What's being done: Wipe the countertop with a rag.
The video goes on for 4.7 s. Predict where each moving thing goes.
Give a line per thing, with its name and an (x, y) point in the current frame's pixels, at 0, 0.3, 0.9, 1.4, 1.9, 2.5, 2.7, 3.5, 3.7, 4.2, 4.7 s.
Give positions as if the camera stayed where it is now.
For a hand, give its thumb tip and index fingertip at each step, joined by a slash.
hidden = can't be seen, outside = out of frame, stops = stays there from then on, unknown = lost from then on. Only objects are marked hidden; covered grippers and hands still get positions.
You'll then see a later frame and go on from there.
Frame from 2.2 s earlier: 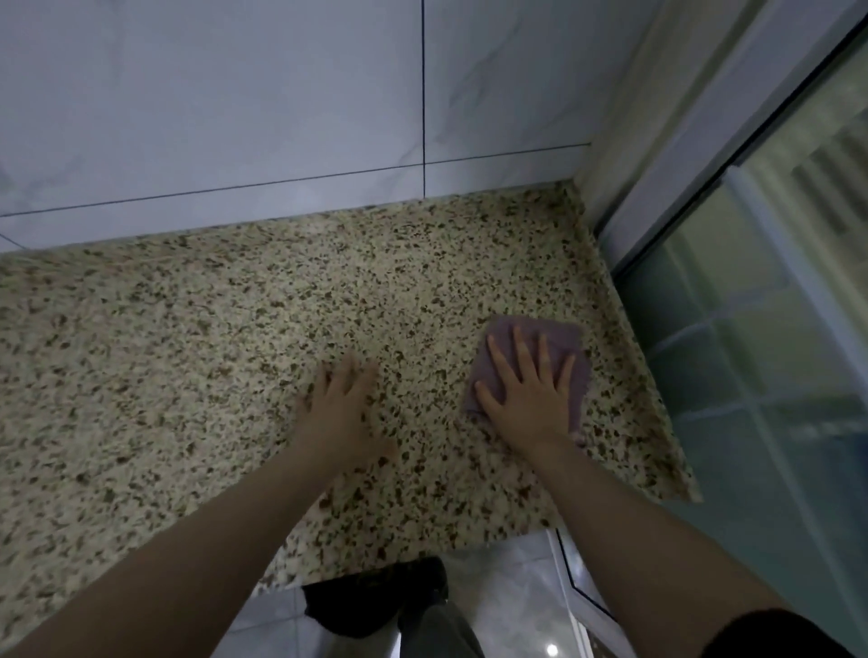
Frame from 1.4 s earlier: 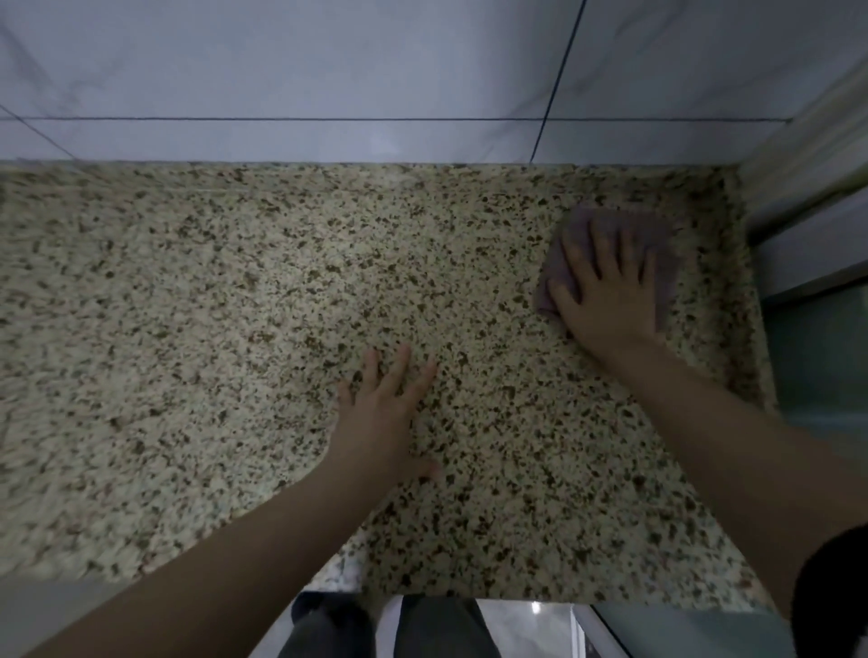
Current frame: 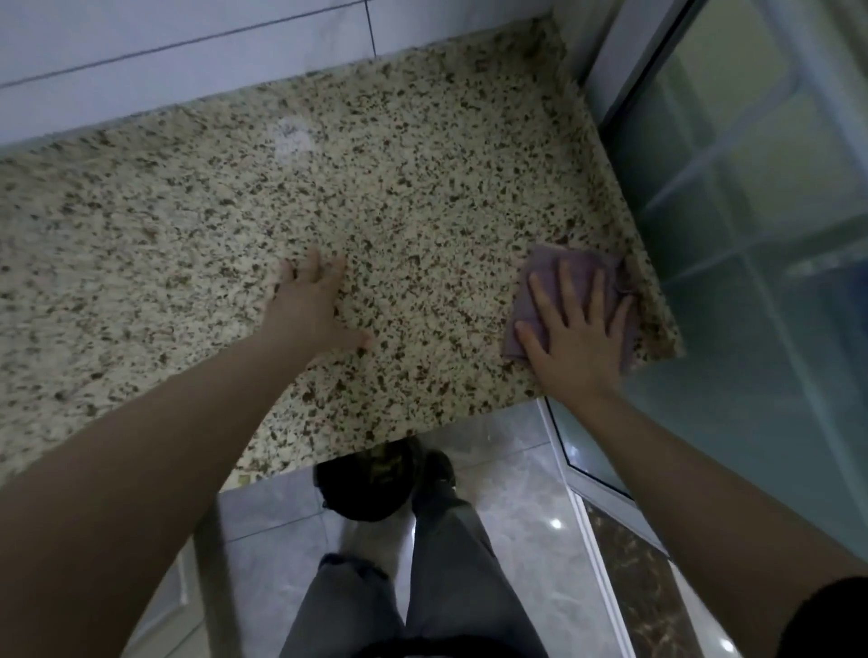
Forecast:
purple rag: (570, 305) (453, 345) (315, 278) (256, 159) (250, 305) (201, 402) (169, 360) (70, 247) (24, 309) outside outside
left hand: (374, 340)/(341, 254) (298, 321)/(275, 278) (202, 357)/(151, 289) (202, 368)/(148, 283) (190, 369)/(155, 296) (27, 402)/(43, 387) (26, 366)/(37, 341) outside/(2, 304) outside outside outside
right hand: (526, 324)/(540, 277) (402, 373)/(416, 320) (282, 326)/(265, 273) (228, 197)/(209, 151) (231, 350)/(206, 311) (165, 456)/(150, 399) (133, 406)/(124, 349) (49, 291)/(35, 244) (6, 358)/outside outside outside

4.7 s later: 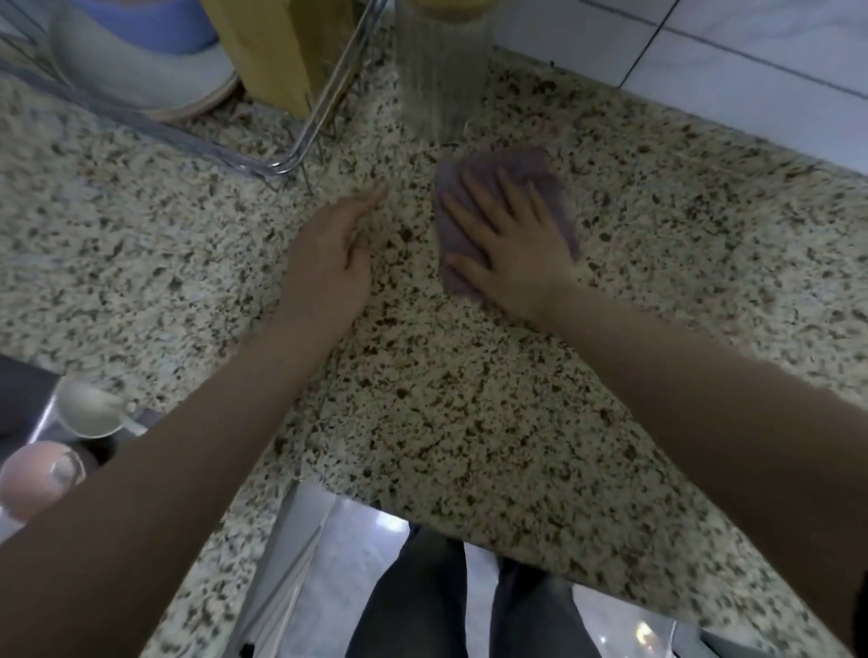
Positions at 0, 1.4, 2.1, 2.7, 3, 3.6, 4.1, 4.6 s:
purple rag: (502, 220) (746, 612) outside outside outside (313, 425) (255, 413) (93, 300)
left hand: (355, 239)/(375, 194) outside/(625, 646) outside/(659, 626) outside/(651, 634) outside outside/(102, 639) (15, 581)/(44, 560) outside
right hand: (452, 255)/(455, 192) (724, 641)/(696, 598) (736, 654)/(680, 619) outside outside (289, 409)/(303, 373) (207, 449)/(199, 389) (71, 373)/(40, 327)

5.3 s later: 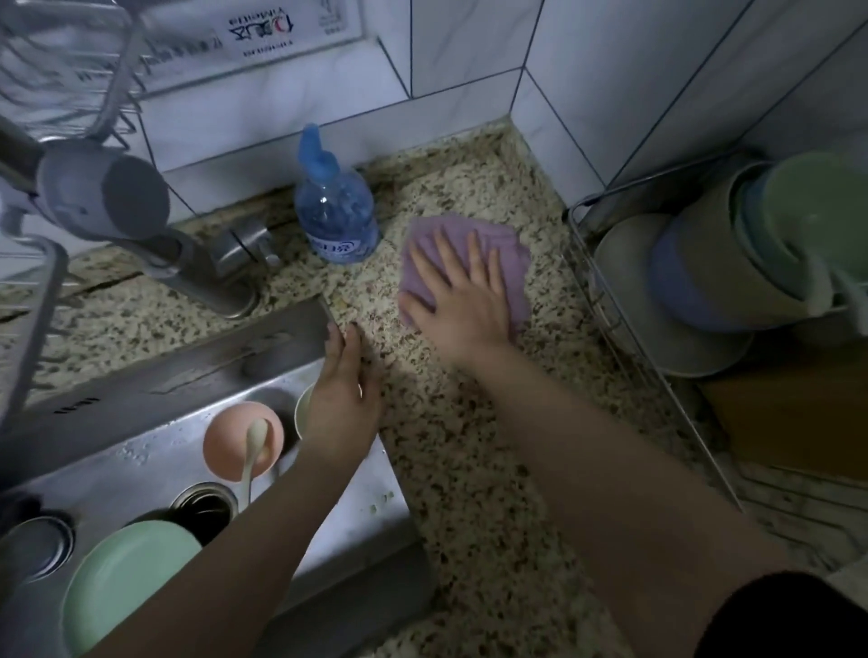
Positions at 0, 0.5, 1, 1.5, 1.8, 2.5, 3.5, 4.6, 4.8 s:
purple rag: (464, 271) (484, 201) (505, 382) (483, 613) outside outside outside outside outside
left hand: (372, 361)/(352, 317) (353, 379)/(348, 320) (364, 452)/(371, 399) outside outside outside outside outside outside
right hand: (404, 296)/(418, 243) (430, 222)/(436, 179) (455, 424)/(445, 370) (423, 621)/(429, 557) outside outside outside outside outside

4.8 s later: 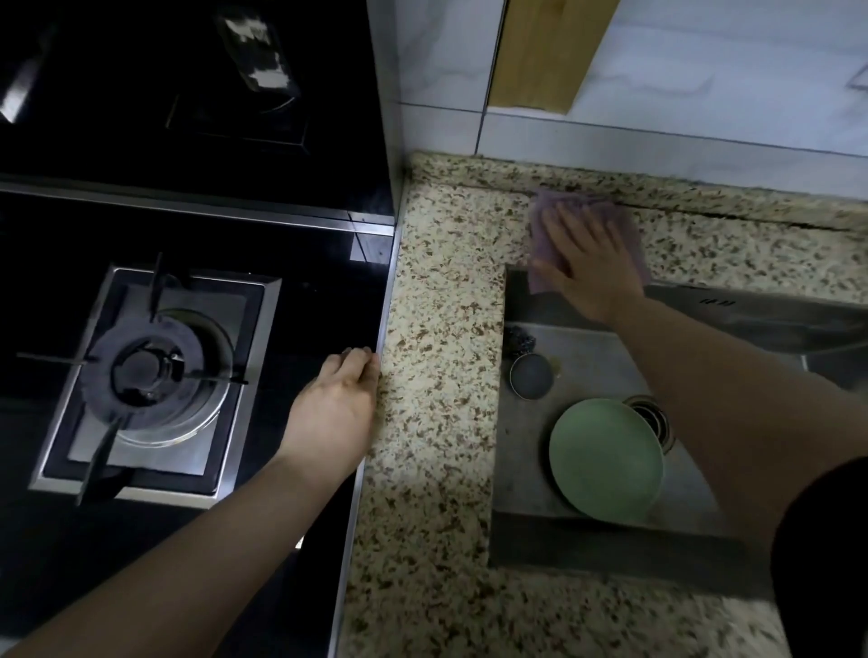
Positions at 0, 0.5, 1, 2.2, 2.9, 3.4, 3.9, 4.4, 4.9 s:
purple rag: (586, 241) (487, 278) (390, 517) outside outside outside outside outside outside
left hand: (343, 412)/(360, 370) (313, 407)/(353, 370) (260, 483)/(316, 440) outside outside outside outside outside outside
right hand: (538, 262)/(550, 212) (440, 302)/(429, 271) (335, 559)/(313, 531) outside outside outside outside outside outside

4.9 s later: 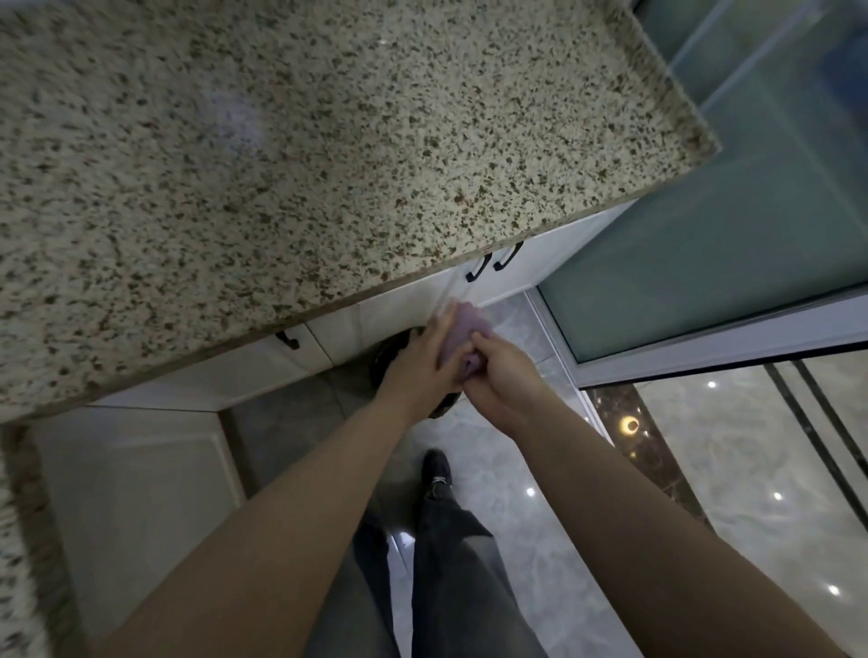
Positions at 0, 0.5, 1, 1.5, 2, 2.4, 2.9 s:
purple rag: (464, 339) (443, 268) (277, 227) outside outside outside outside
left hand: (466, 342)/(461, 314) (444, 289)/(457, 245) (156, 85)/(200, 65) outside outside outside outside
right hand: (474, 340)/(456, 330) (494, 220)/(447, 254) (292, 66)/(256, 117) outside outside outside/(31, 427) outside/(29, 473)

